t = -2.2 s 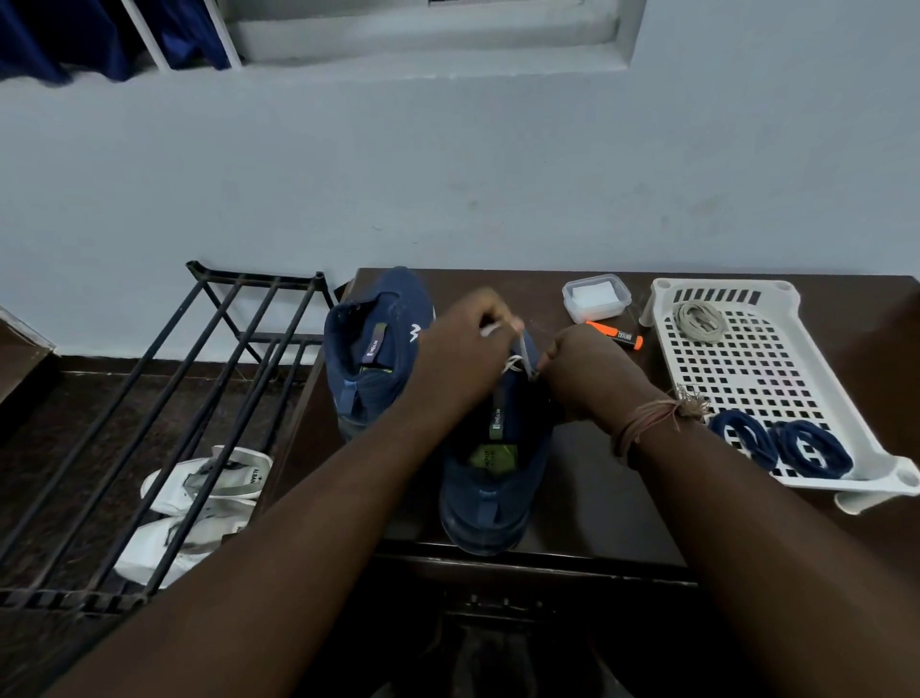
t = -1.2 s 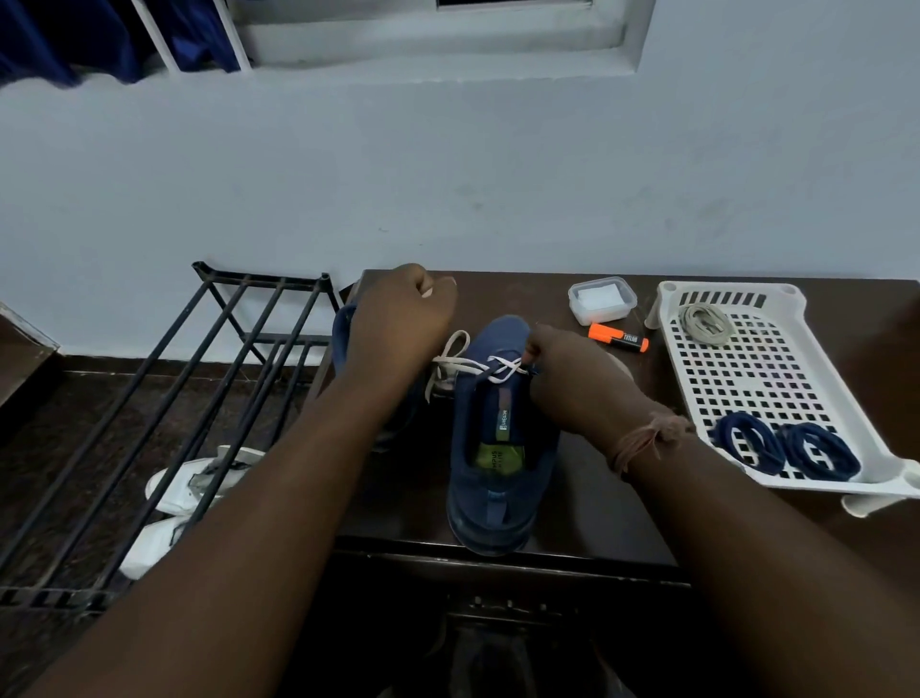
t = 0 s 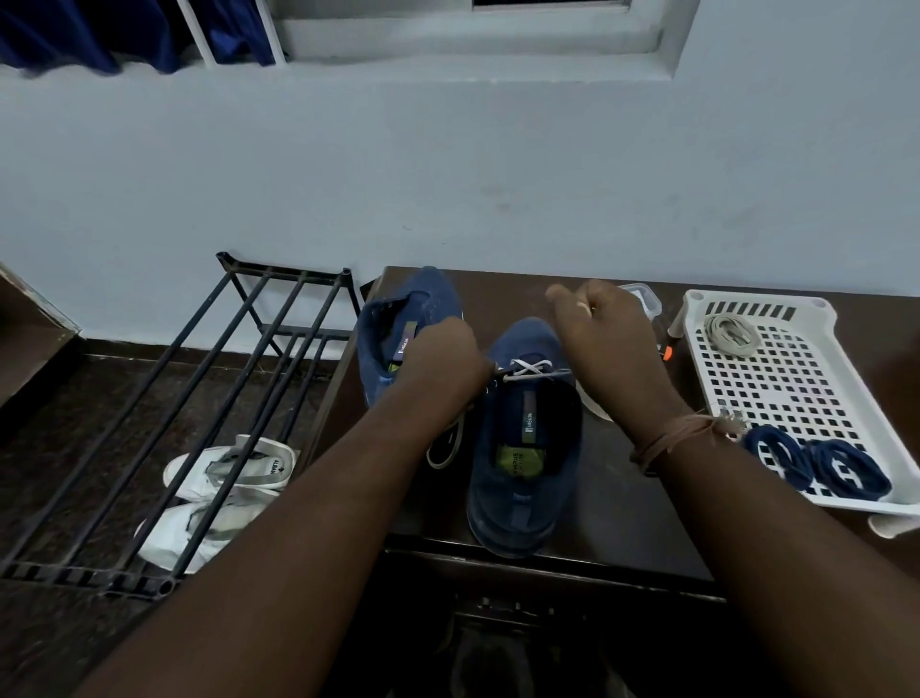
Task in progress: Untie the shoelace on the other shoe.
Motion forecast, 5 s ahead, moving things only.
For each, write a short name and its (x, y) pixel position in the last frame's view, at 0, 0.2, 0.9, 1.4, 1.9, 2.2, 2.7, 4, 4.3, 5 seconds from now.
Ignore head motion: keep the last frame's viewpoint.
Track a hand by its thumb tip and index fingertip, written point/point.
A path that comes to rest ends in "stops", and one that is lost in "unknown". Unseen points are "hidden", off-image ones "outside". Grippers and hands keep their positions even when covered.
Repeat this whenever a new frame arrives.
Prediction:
off-white shoelace: (529, 370) (515, 370) (561, 376) (529, 367) (539, 367) (537, 364) (536, 349) (520, 359) (484, 370) (526, 366)
left hand: (485, 360)/(466, 371) (482, 362)/(463, 375) (482, 360)/(468, 371) (484, 363)/(503, 359) (538, 366)/(517, 367) (511, 344)/(515, 320) (505, 303)/(517, 309) (515, 321)/(522, 333) (502, 290)/(501, 304) (468, 368)/(464, 382)
right hand: (559, 303)/(577, 328) (530, 375)/(541, 377) (590, 250)/(606, 289) (573, 379)/(587, 373) (565, 378)/(586, 377) (562, 385)/(578, 392) (580, 399)/(580, 413) (575, 407)/(580, 413) (569, 396)/(573, 395) (570, 341)/(590, 352)

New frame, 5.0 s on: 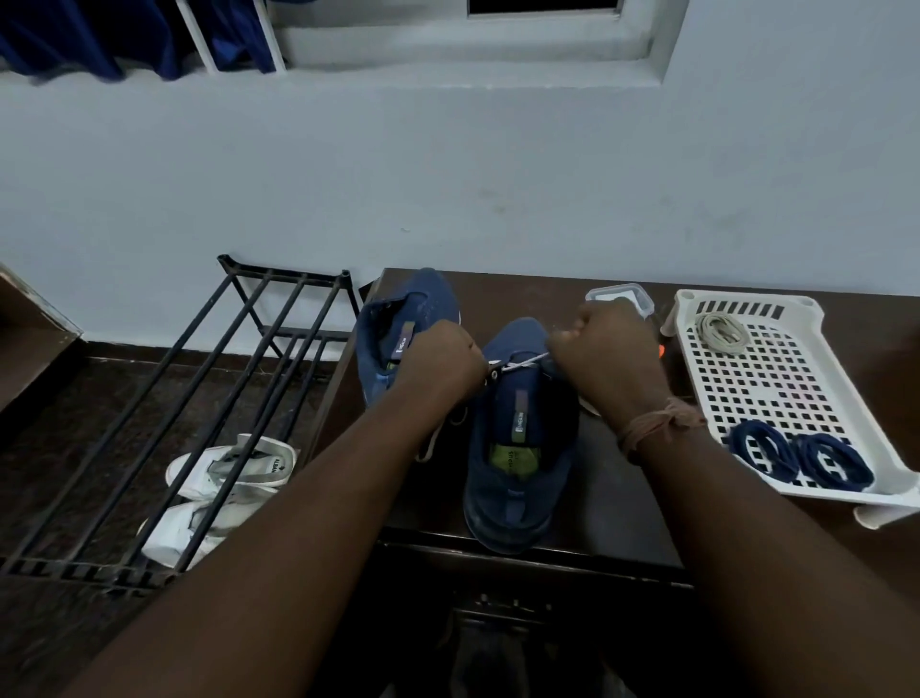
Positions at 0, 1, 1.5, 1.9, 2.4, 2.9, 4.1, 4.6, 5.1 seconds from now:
off-white shoelace: (520, 363) (520, 382) (521, 364) (513, 372) (504, 381) (561, 343) (553, 326) (560, 354) (558, 345)
left hand: (464, 366)/(460, 380) (465, 383)/(471, 378) (484, 392)/(483, 371) (478, 374)/(479, 379) (483, 382)/(479, 380) (476, 376)/(472, 379) (509, 391)/(494, 401) (504, 389)/(490, 389) (498, 390)/(494, 397)
right hand: (562, 339)/(582, 349) (550, 346)/(561, 352) (550, 334)/(531, 326) unknown

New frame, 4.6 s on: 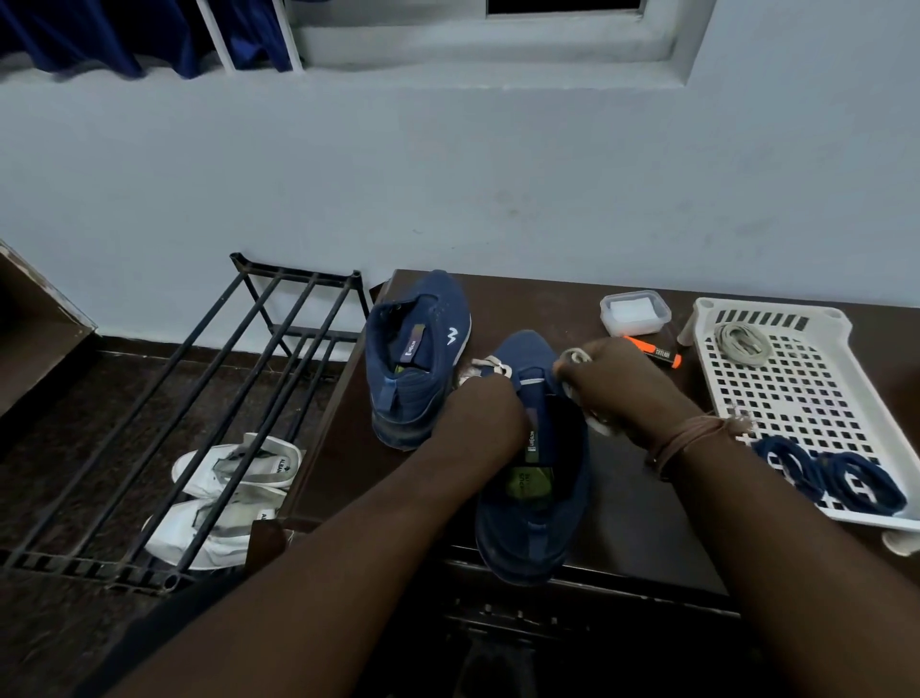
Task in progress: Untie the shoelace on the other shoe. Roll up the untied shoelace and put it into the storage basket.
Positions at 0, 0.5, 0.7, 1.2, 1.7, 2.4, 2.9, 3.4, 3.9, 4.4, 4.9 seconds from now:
navy blue sneaker: (533, 455) (535, 452) (535, 452) (535, 449) (533, 449) (542, 431) stops
off-white shoelace: (574, 361) (572, 353) (565, 346) (568, 357) (590, 337) (602, 318) (609, 308) (593, 339) (578, 370) (584, 397) (490, 343)
left hand: (514, 396)/(500, 395) (509, 397)/(504, 404) (508, 396)/(503, 406) (509, 393)/(504, 407) (509, 395)/(504, 408) (513, 359)/(503, 383) (516, 319)/(546, 304) (558, 329)/(565, 323) (505, 357)/(519, 380) (530, 325)/(554, 315) (472, 286)/(476, 258)
right hand: (563, 367)/(570, 389) (559, 358)/(578, 379) (566, 366)/(570, 385) (550, 370)/(562, 388) (607, 302)/(586, 319) (619, 247)/(624, 287) (631, 211)/(625, 253) (589, 255)/(578, 293) (570, 354)/(587, 352) (554, 297)/(539, 316) (516, 355)/(519, 373)

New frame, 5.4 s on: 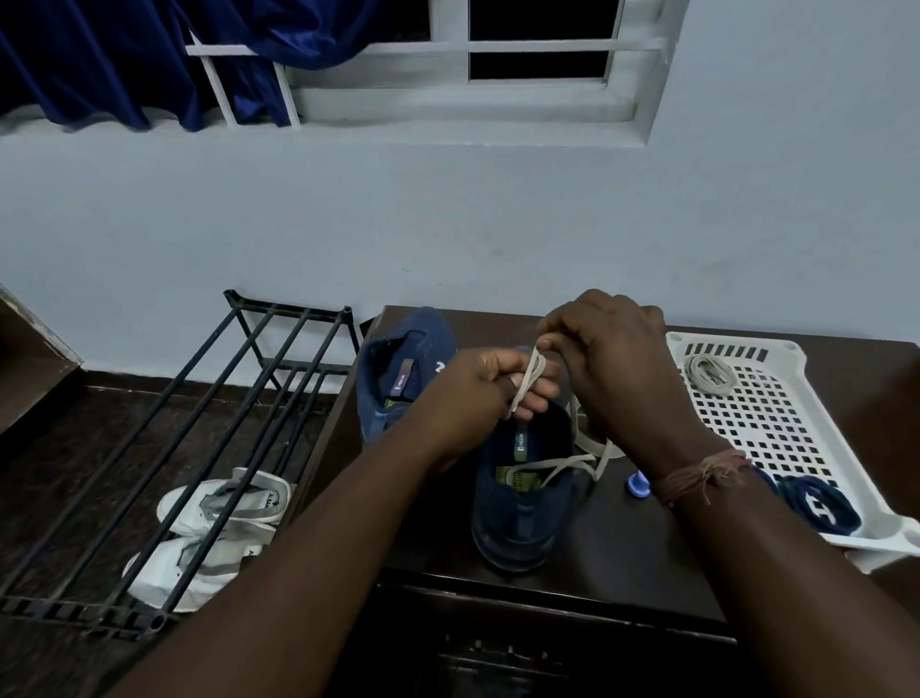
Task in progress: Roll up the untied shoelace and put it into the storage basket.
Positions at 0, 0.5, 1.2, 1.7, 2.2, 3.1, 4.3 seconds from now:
off-white shoelace: (529, 377) (502, 364) (531, 392) (465, 351) (529, 372) (535, 388) (499, 342)
left hand: (519, 381)/(554, 373) (502, 354)/(524, 338) (530, 376)/(557, 388) (455, 340)/(470, 326) (525, 354)/(560, 370) (534, 359)/(564, 389) (487, 320)/(521, 310)
right hand: (552, 336)/(547, 339) (539, 404)/(537, 416) (556, 343)/(548, 352) (513, 388)/(514, 406) (571, 340)/(561, 343) (571, 333)/(559, 339) (524, 379)/(526, 390)

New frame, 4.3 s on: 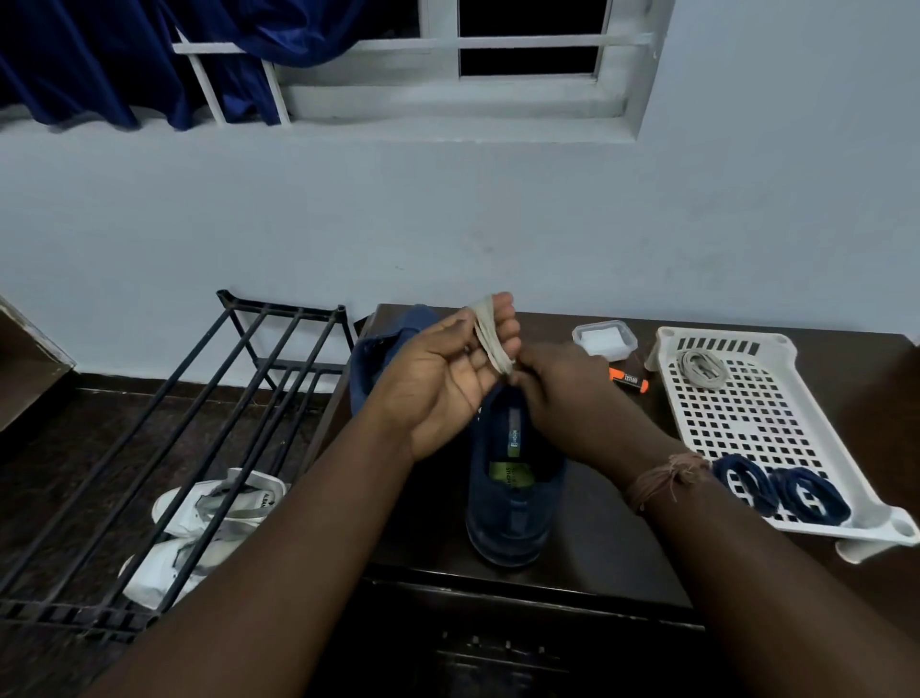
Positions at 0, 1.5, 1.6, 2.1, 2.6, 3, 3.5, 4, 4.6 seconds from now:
off-white shoelace: (490, 338) (475, 343) (471, 342) (466, 338) (501, 327) (531, 333) (557, 374) (723, 368) (778, 361)
left hand: (478, 317)/(512, 306) (465, 330)/(486, 317) (459, 329)/(480, 316) (464, 347)/(475, 320) (504, 365)/(505, 327) (489, 340)/(476, 317) (562, 343)/(553, 346) (731, 380)/(709, 345) (789, 344)/(778, 339)
right hand: (517, 375)/(518, 386) (511, 371)/(502, 347) (504, 369)/(495, 349) (498, 364)/(490, 364) (534, 349)/(526, 348) (563, 339)/(558, 353) (586, 380)/(578, 391) (741, 394)/(723, 391) (797, 383)/(790, 386)

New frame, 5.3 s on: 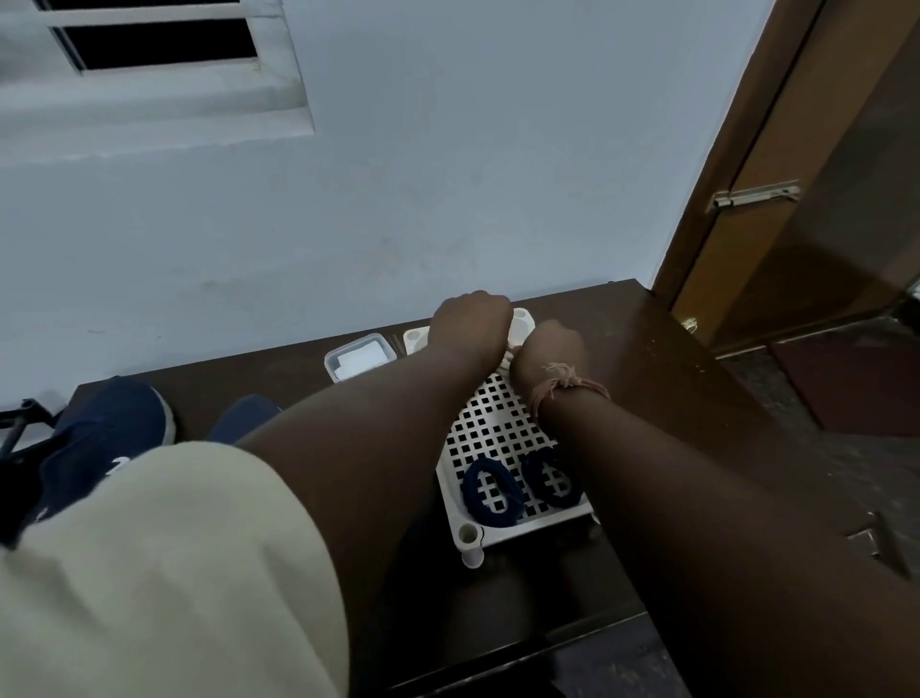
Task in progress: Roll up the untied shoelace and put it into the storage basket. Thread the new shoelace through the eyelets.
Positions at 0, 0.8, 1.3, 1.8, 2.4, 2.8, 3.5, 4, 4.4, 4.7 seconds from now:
navy blue sneaker: (244, 420) (244, 420) (244, 420) (244, 420) (244, 420) (244, 420) (244, 420) (244, 420) (254, 581) (246, 606)
navy blue shoelace: (492, 492) (463, 493) (452, 462) (245, 432) (192, 510) (180, 493) (77, 481) (84, 509) (119, 481) (149, 517)
left hand: (490, 332)/(492, 326) (388, 427)/(395, 437) (396, 441)/(401, 452) (233, 424)/(232, 458) (178, 513)/(193, 545) (129, 470)/(163, 482) outside (49, 419)/(72, 451) (88, 479)/(133, 452) (129, 525)/(172, 491)
right hand: (526, 349)/(528, 357) (463, 487)/(476, 474) (451, 444)/(475, 449) (279, 440)/(281, 448) (203, 517)/(202, 536) (203, 479)/(208, 485) (213, 441)/(223, 468) (210, 454)/(190, 456) (208, 521)/(217, 501) (229, 519)/(211, 515)

